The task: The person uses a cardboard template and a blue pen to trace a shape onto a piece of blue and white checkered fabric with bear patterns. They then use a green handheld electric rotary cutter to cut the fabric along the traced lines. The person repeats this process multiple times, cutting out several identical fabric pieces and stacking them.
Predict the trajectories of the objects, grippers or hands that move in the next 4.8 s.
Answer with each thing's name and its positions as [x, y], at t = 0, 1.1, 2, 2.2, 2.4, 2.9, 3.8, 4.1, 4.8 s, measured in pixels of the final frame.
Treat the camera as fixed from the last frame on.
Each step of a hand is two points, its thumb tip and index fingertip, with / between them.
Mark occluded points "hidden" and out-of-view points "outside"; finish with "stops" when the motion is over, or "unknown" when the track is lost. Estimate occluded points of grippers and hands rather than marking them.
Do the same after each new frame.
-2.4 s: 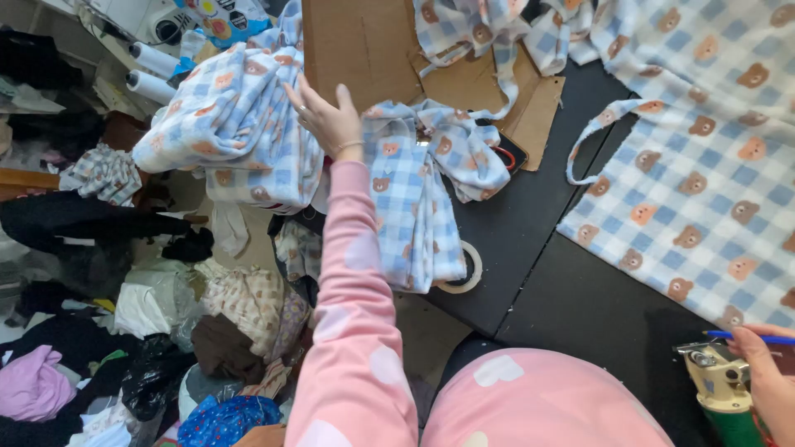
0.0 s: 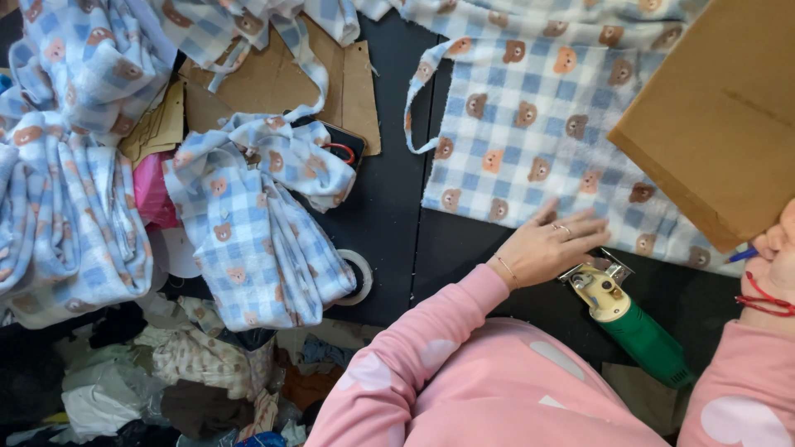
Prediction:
brown cardboard template with taped edges: [718, 122] [534, 135] [525, 139] [525, 138] [526, 138] [530, 136] [517, 139] stops
blue pen with white cap: [748, 253] [634, 163] [622, 169] [622, 169] [621, 167] [630, 166] [669, 107] [656, 183] [561, 263]
left hand: [581, 255]/[593, 220] [464, 161]/[452, 126] [445, 157]/[438, 152] [444, 158]/[438, 153] [443, 158]/[433, 146] [485, 167]/[493, 148] [561, 188]/[612, 85] [578, 159]/[605, 103] [543, 182]/[566, 144]
right hand: [784, 215]/[780, 226] [600, 176]/[616, 165] [592, 180]/[603, 172] [590, 180]/[601, 172] [589, 180]/[600, 173] [593, 179]/[605, 172] [647, 122]/[649, 111] [634, 187]/[638, 178] [551, 255]/[552, 249]

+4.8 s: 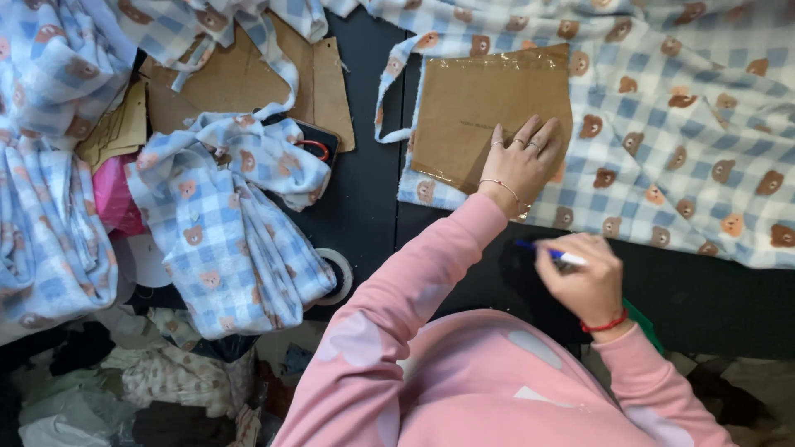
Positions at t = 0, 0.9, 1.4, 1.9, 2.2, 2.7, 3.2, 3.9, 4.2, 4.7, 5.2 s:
brown cardboard template with taped edges: [489, 124] [489, 124] [489, 124] [489, 124] [489, 124] [573, 150] outside outside hidden hidden hidden
blue pen with white cap: [550, 253] [542, 228] [507, 42] [654, 54] [698, 141] [704, 171] stops
green electric rotary cutter: [634, 317] [634, 317] [634, 317] [634, 317] [634, 317] [634, 317] [634, 317] [634, 317] [634, 317] [621, 349] [531, 385]
left hand: [533, 176]/[555, 137] [417, 151]/[419, 152] [470, 140]/[466, 74] [470, 150]/[466, 83] [464, 189]/[466, 164] [475, 252]/[478, 249] outside outside outside [547, 373]/[548, 370] [495, 277]/[513, 263]
right hand: [541, 247]/[543, 241] [547, 225]/[540, 214] [499, 53]/[498, 46] [640, 59]/[643, 58] [672, 138]/[703, 143] [596, 184]/[595, 176] outside outside outside [613, 376]/[660, 350] [518, 369]/[527, 358]

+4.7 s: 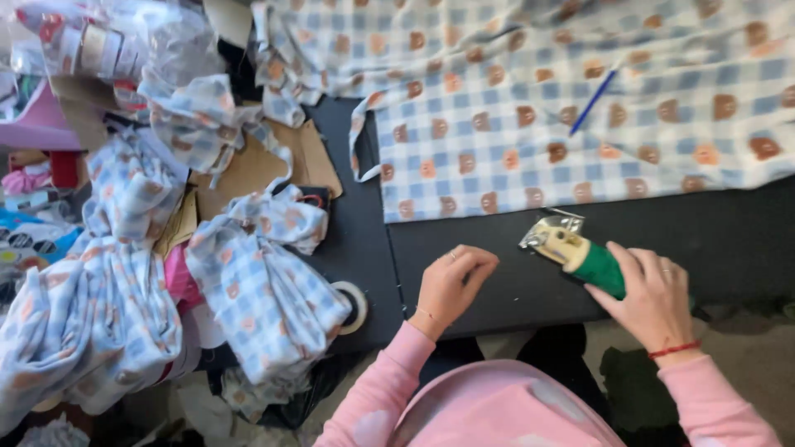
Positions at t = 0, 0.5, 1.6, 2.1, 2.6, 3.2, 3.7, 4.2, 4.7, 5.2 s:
green electric rotary cutter: [586, 258] [533, 323] [489, 262] [494, 238] [502, 219] [520, 197] [556, 182] [565, 153] [552, 124] [544, 108]
left hand: [494, 267]/[494, 264] [464, 236]/[470, 217] [459, 237]/[466, 226] [457, 234]/[463, 225] [456, 231]/[461, 223] [458, 233]/[462, 223] [458, 229]/[463, 220] [461, 227]/[464, 220] [462, 218]/[467, 212] [461, 212]/[467, 204]
right hand: [591, 285]/[611, 243] [516, 312]/[528, 307] [478, 250]/[494, 252] [482, 226]/[494, 230] [489, 209]/[501, 215] [504, 191]/[516, 195] [533, 181]/[554, 179] [536, 158]/[561, 151] [525, 130]/[544, 128] [515, 114]/[535, 109]

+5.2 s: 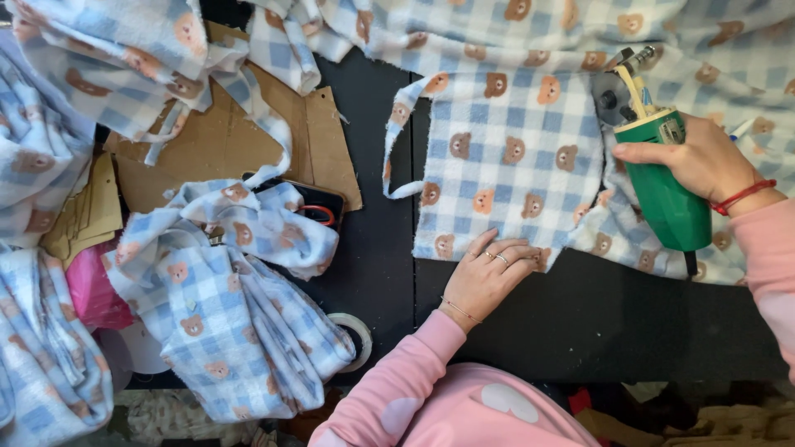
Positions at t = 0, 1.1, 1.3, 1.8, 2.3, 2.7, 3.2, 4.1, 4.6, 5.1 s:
green electric rotary cutter: [655, 155] [703, 48] [709, 52] [691, 48] [683, 58] [667, 60] [642, 60] [639, 61] [610, 64] [621, 62]
left hand: [521, 271]/[532, 264] [529, 249]/[534, 243] [527, 252]/[533, 249] [526, 254]/[533, 248] [590, 165]/[590, 144] [590, 166]/[591, 140] [593, 169]/[594, 132] [590, 163]/[599, 135] [586, 159]/[593, 139] [590, 165]/[597, 135]
right hand: [621, 153]/[634, 145] [726, 83]/[689, 47] [731, 88]/[691, 45] [717, 81]/[675, 33] [705, 89]/[664, 37] [691, 96]/[657, 53] [666, 96]/[635, 55] [660, 95]/[628, 54] [633, 100]/[603, 60] [640, 99]/[610, 57]

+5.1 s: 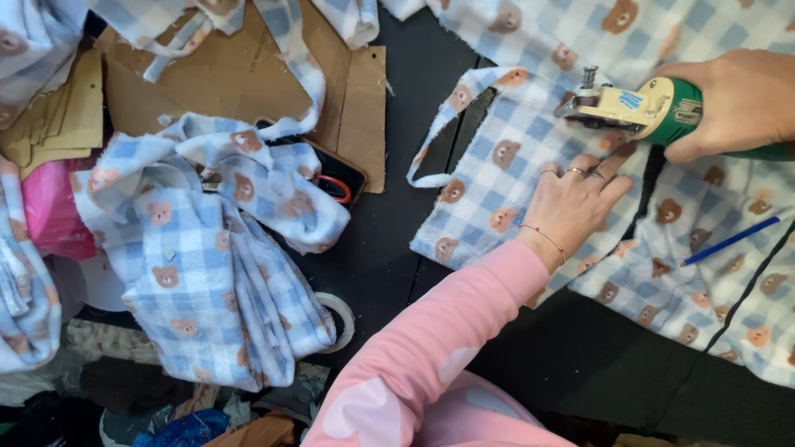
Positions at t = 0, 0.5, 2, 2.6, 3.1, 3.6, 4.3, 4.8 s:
green electric rotary cutter: [667, 112] [627, 109] [636, 129] [641, 393] [629, 366] [628, 358] [625, 345] [616, 333]
narrow strip of checkered bear fabric: [456, 101] [456, 101] [456, 101] [527, 176] [308, 407] hidden hidden hidden
left hand: [601, 213]/[618, 186] [598, 212]/[614, 187] [605, 215]/[619, 183] [556, 282]/[626, 251] [273, 416]/[279, 420] [161, 360]/[124, 362] [488, 303]/[513, 289] [484, 303]/[509, 289]
right hand: [674, 159]/[657, 102] [636, 157]/[624, 98] [634, 193]/[645, 111] [612, 406]/[637, 363] [607, 393]/[622, 355] unknown

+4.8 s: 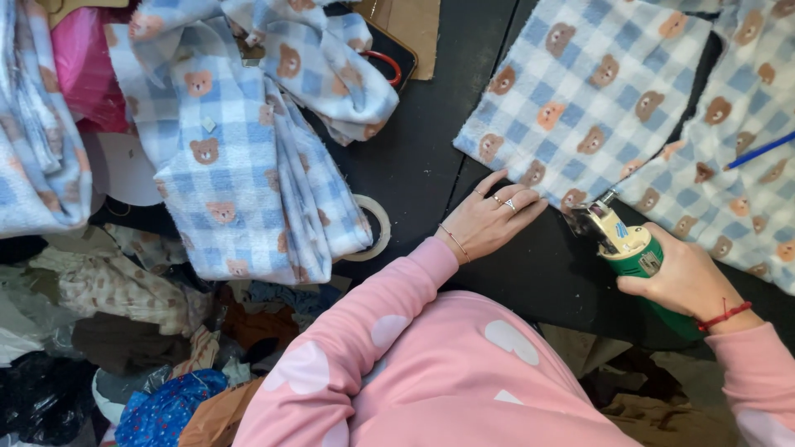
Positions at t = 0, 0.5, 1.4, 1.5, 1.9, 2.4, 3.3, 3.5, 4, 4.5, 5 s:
green electric rotary cutter: [635, 256] [635, 249] [632, 243] [632, 242] [621, 237] [634, 249] [628, 250] [650, 273] [628, 275] [612, 242] [601, 227]
left hand: [517, 216]/[545, 199] [518, 215]/[546, 198] [520, 212]/[546, 196] [520, 214]/[545, 197] [520, 216]/[545, 200] [518, 214]/[543, 194] [519, 215]/[540, 199] [521, 216]/[541, 203] [524, 235]/[551, 217] [525, 235]/[551, 221] [523, 236]/[551, 225]
right hand: [621, 280]/[634, 238] [620, 276]/[634, 234] [619, 272]/[633, 225] [616, 271]/[631, 224] [612, 265]/[625, 215] [624, 277]/[640, 227] [618, 277]/[635, 227] [631, 298]/[647, 259] [611, 298]/[633, 262] [596, 267]/[616, 232] [588, 253]/[607, 211]

